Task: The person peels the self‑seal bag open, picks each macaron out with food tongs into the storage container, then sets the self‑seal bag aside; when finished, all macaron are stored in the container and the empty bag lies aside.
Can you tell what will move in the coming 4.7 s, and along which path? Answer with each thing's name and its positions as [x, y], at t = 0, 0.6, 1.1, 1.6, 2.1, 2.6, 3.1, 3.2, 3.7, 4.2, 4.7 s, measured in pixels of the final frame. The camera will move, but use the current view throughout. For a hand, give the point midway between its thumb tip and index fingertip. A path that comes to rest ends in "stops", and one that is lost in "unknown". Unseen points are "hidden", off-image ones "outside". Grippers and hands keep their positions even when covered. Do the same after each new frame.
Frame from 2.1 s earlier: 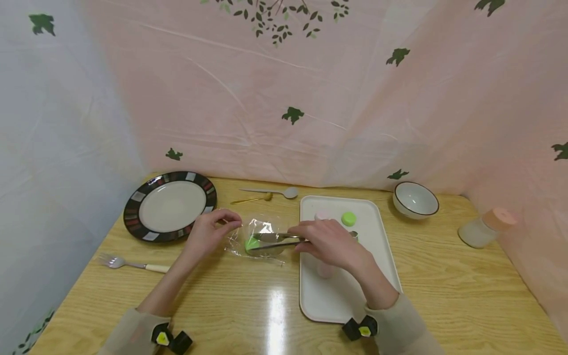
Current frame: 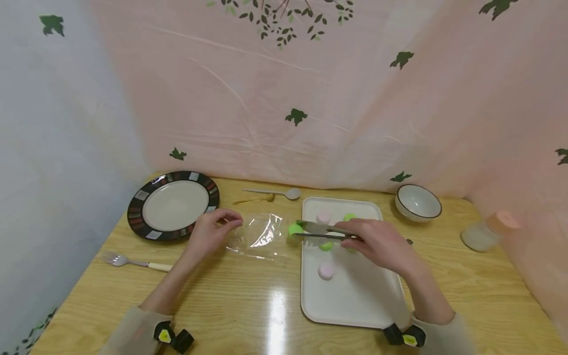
green macaron: [296, 230] [352, 263] [356, 268] stops
metal food tongs: [348, 235] [419, 270] [421, 276] [421, 275] [420, 275] [420, 276] [421, 276] [422, 276] [440, 263] [450, 270] hidden
right hand: [338, 238] [403, 270] [407, 277] [407, 277] [406, 277] [406, 277] [407, 278] [408, 278] [430, 262] [443, 264] unknown

